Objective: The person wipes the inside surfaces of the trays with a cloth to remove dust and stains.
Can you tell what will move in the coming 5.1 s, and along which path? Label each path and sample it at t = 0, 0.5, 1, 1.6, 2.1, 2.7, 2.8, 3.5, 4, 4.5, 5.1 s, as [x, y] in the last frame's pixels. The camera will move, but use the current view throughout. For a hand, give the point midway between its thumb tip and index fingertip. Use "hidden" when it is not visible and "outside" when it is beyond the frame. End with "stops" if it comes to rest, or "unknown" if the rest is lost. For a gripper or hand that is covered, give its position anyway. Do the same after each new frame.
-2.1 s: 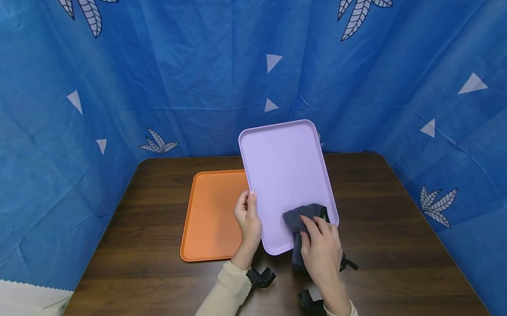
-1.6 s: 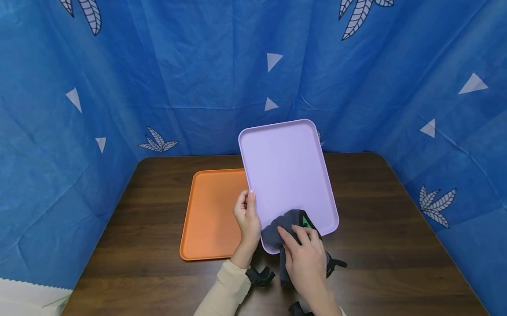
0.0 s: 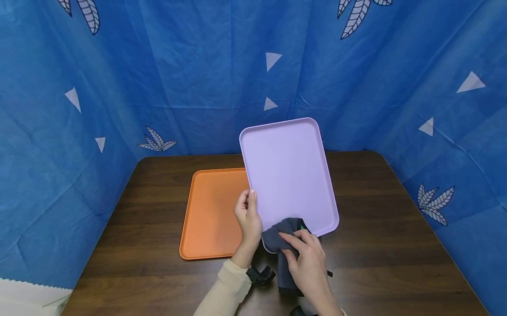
purple tray: [289, 185] [290, 185] [291, 186] [291, 186] [282, 188] [292, 204] stops
dark gray cloth: [288, 247] [290, 247] [303, 243] [325, 234] [353, 230] [344, 229] [343, 229] [329, 230] [325, 230] [320, 230] [314, 233]
left hand: [255, 193] [256, 193] [255, 193] [256, 192] [248, 190] [263, 199] [263, 200] [265, 203] [258, 195] [185, 202] [182, 218]
right hand: [281, 245] [287, 242] [302, 234] [330, 223] [366, 216] [356, 216] [355, 216] [340, 216] [334, 215] [328, 216] [322, 219]

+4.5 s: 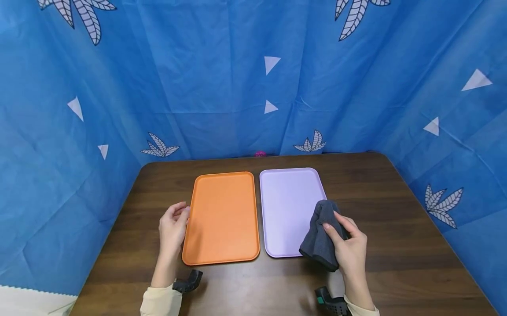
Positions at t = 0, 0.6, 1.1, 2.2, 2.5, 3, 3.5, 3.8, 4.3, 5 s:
orange tray: [223, 216] [223, 216] [223, 216] [224, 219] [219, 211] [235, 188] [259, 183] [261, 184] [265, 185] [267, 188]
dark gray cloth: [322, 234] [316, 237] [311, 238] [310, 239] [312, 238] [316, 200] [302, 155] [293, 150] stops
left hand: [186, 206] [183, 222] [186, 223] [190, 214] [180, 208] [193, 187] [215, 182] [220, 184] [222, 185] [226, 189]
right hand: [330, 220] [324, 222] [317, 223] [316, 225] [318, 223] [325, 182] [306, 135] [297, 129] [293, 129] [293, 132]

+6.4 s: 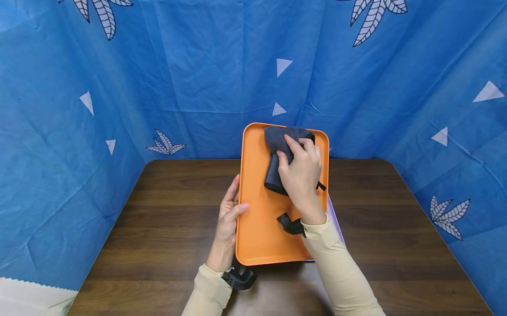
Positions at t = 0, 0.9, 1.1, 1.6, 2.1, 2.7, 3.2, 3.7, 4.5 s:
orange tray: [283, 194] [280, 194] [278, 193] [274, 192] [277, 193] [276, 195] [277, 194] [274, 193] [269, 191]
dark gray cloth: [285, 157] [264, 157] [270, 157] [294, 155] [293, 158] [265, 168] [252, 175] [253, 175] [288, 173]
left hand: [243, 190] [239, 190] [237, 190] [233, 193] [236, 194] [235, 193] [234, 192] [232, 192] [227, 191]
right hand: [282, 141] [255, 146] [263, 144] [293, 139] [293, 141] [256, 158] [238, 167] [243, 165] [286, 159]

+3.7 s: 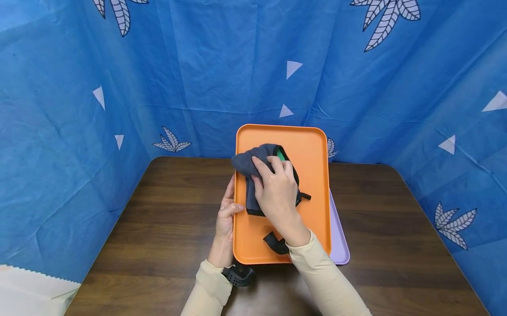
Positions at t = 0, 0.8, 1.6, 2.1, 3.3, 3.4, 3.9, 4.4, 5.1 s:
dark gray cloth: [262, 175] [296, 174] [296, 175] [295, 174] [262, 188] [262, 188] [263, 188] [286, 185] [295, 186]
right hand: [252, 165] [295, 160] [297, 157] [295, 157] [252, 176] [252, 176] [257, 174] [285, 169] [297, 170]

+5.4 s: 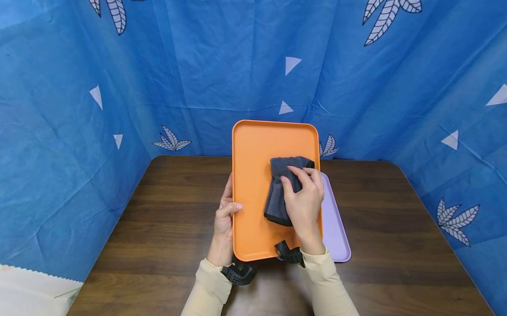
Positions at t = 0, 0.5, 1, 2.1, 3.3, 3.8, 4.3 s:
dark gray cloth: [286, 188] [267, 193] [257, 197] [293, 197] [271, 204] [257, 208] [259, 208]
right hand: [286, 172] [260, 180] [246, 187] [292, 182] [267, 191] [246, 198] [249, 197]

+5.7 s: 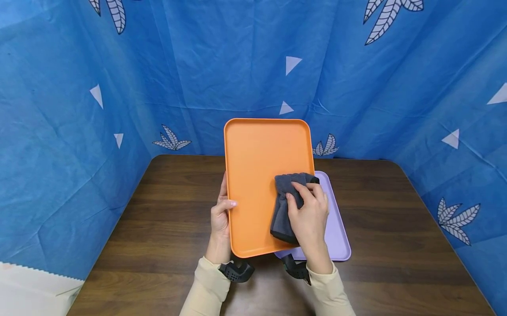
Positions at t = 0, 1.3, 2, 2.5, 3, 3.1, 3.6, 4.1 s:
orange tray: [270, 187] [278, 189] [273, 187] [274, 188] [278, 189] [278, 189] [281, 189] [282, 191]
dark gray cloth: [291, 205] [265, 212] [291, 215] [298, 217] [279, 217] [276, 218] [265, 221] [264, 221]
right hand: [290, 190] [249, 205] [286, 205] [295, 204] [272, 209] [268, 210] [247, 217] [245, 220]

